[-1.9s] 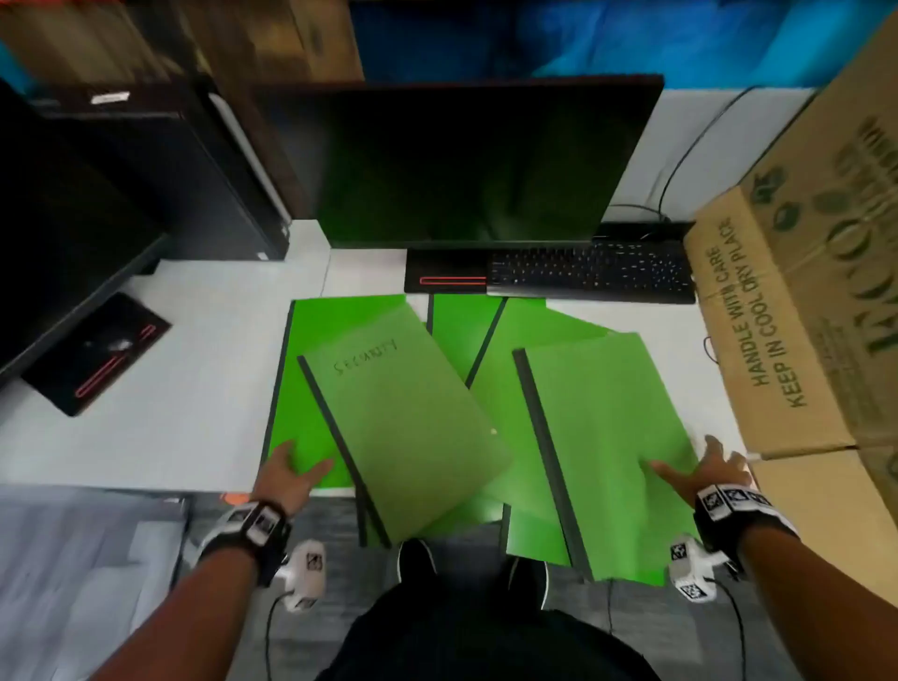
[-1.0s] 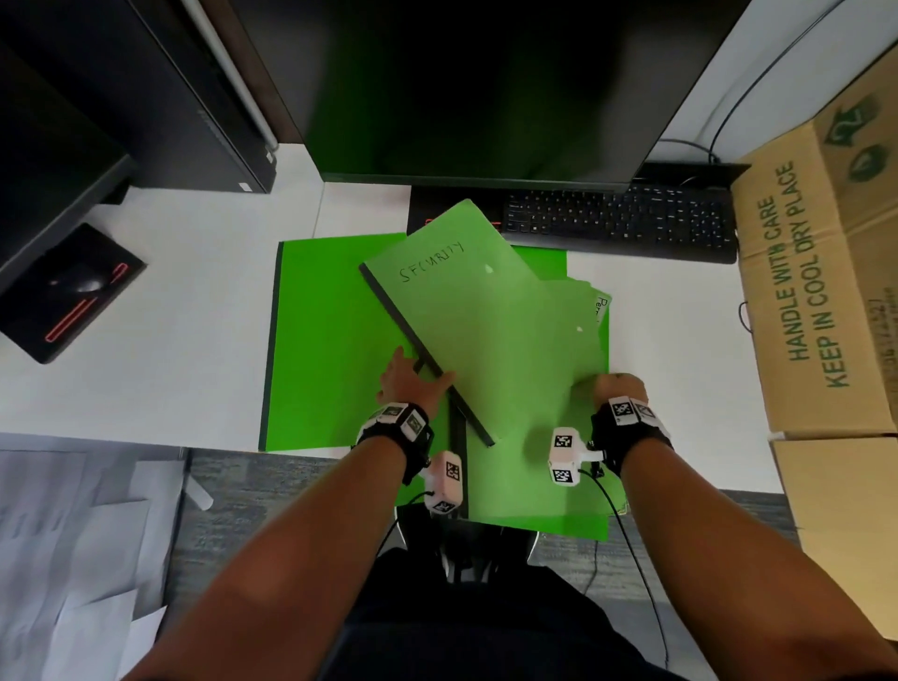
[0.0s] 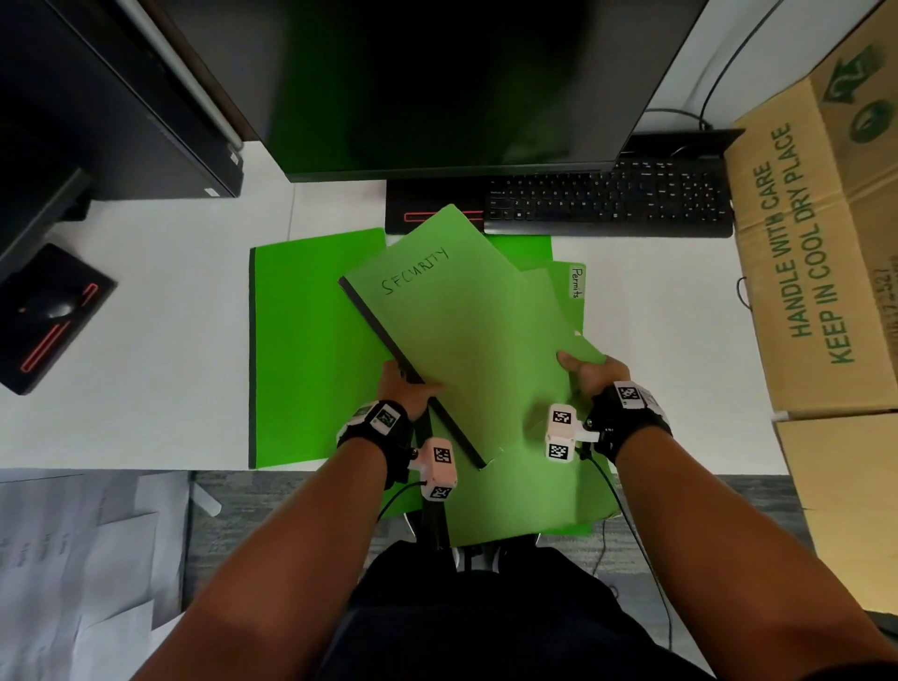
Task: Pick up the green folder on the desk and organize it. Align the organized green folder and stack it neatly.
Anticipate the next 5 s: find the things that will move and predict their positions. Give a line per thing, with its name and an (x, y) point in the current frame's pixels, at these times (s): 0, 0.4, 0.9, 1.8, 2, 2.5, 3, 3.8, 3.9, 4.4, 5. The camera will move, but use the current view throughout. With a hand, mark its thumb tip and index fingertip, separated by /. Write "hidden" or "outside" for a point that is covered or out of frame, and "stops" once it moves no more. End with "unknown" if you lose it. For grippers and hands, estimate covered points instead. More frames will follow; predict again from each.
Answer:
light green folder marked SECURITY: (463, 330) (462, 338) (498, 345) (559, 356) (537, 362) (511, 372) (524, 371) (523, 369) (523, 369) (528, 365) (519, 377)
plain light green folder: (533, 456) (509, 478) (485, 516) (538, 531) (519, 533) (497, 542) (518, 539) (522, 536) (522, 536) (519, 532) (525, 544)
bright green folder with black spine: (320, 348) (320, 348) (320, 348) (328, 345) (332, 346) (343, 347) (361, 357) (359, 358) (358, 358) (396, 388) (399, 354)
left hand: (447, 389)/(404, 370) (422, 401)/(401, 352) (436, 347)/(424, 349) (312, 381)/(230, 389) (319, 381)/(247, 395) (322, 382)/(297, 383) (361, 394)/(336, 411) (367, 387)/(361, 392) (371, 402)/(360, 399) (413, 443)/(396, 460) (408, 401)/(399, 400)
right hand: (560, 353)/(575, 362) (554, 337)/(566, 337) (540, 325)/(551, 327) (607, 364)/(609, 362) (576, 366)/(584, 367) (541, 374)/(569, 378) (551, 371)/(574, 372) (558, 372)/(575, 373) (552, 370)/(579, 372) (568, 368)/(600, 374) (555, 378)/(589, 376)

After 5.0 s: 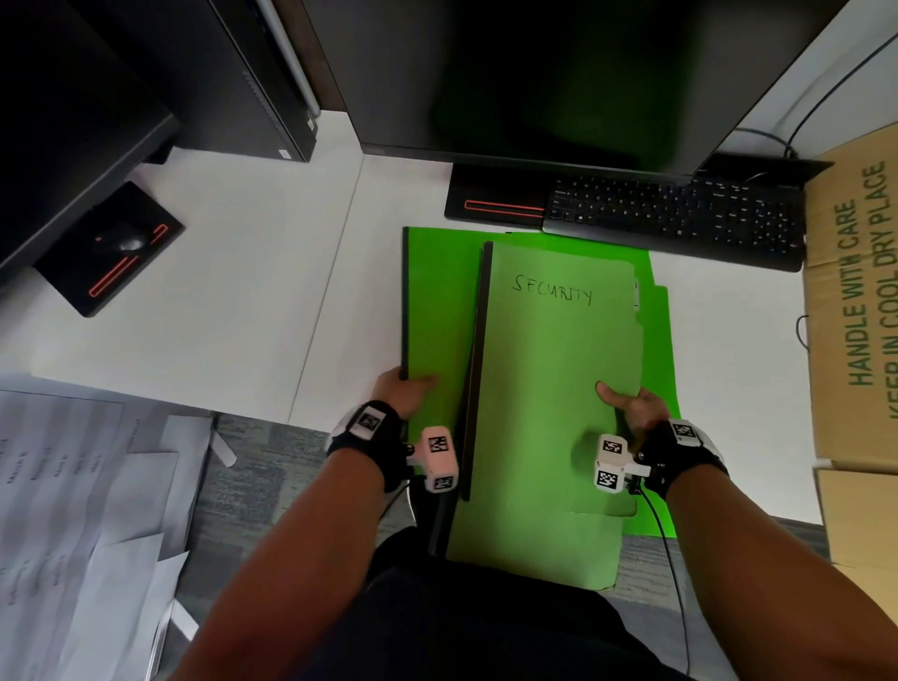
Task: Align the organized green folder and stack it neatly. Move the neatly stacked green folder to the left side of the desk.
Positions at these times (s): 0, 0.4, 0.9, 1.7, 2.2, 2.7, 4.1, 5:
plain light green folder: (536, 543) (524, 526) (496, 531) (411, 500) (414, 512) (395, 507) hidden hidden
bright green folder with black spine: (443, 334) (305, 312) (500, 360) (387, 335) (395, 344) (369, 349) hidden hidden
bright green folder with black spine: (658, 365) (658, 365) (658, 365) (590, 405) (579, 408) (638, 405) (503, 272) (375, 285)
left hand: (443, 383)/(433, 380) (255, 362)/(258, 351) (435, 399)/(407, 359) (338, 370)/(334, 352) (340, 377)/(338, 357) (319, 384)/(317, 360) (402, 281)/(384, 243) (302, 258)/(309, 248)
right hand: (594, 385)/(627, 390) (603, 380)/(634, 391) (565, 330)/(568, 343) (599, 386)/(681, 389) (612, 388)/(636, 398) (705, 402)/(719, 376) (571, 300)/(599, 263) (478, 253)/(498, 243)

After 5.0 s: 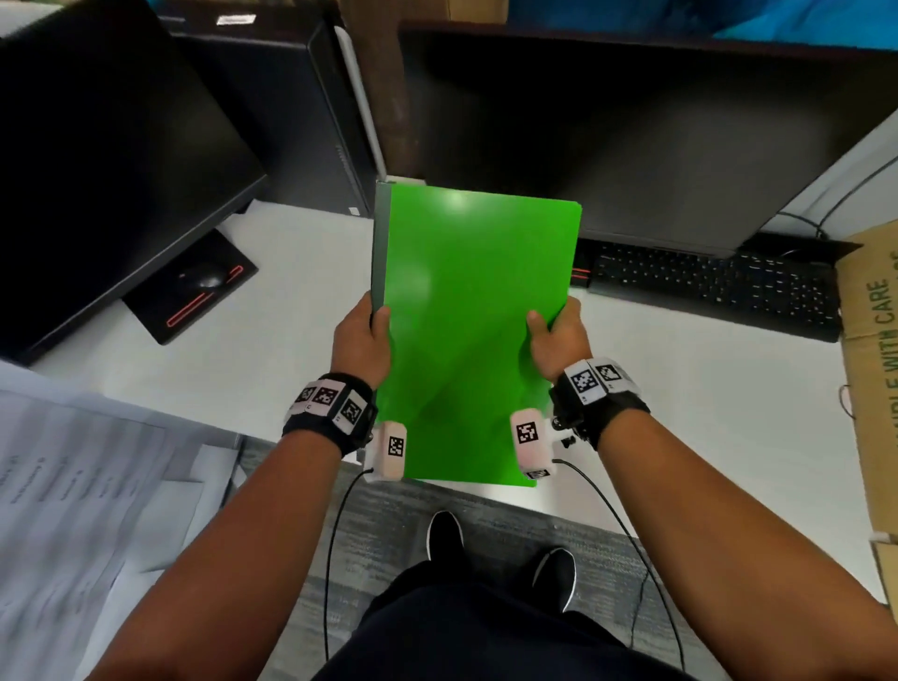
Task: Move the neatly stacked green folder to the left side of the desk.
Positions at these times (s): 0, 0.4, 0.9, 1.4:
bright green folder with black spine: (470, 334) (360, 345) (337, 346) (338, 343)
left hand: (385, 306)/(389, 297) (291, 313)/(290, 315) (270, 311)/(277, 313) (271, 306)/(271, 307)
right hand: (543, 309)/(559, 301) (393, 320)/(425, 301) (373, 328)/(388, 325) (370, 318)/(391, 317)

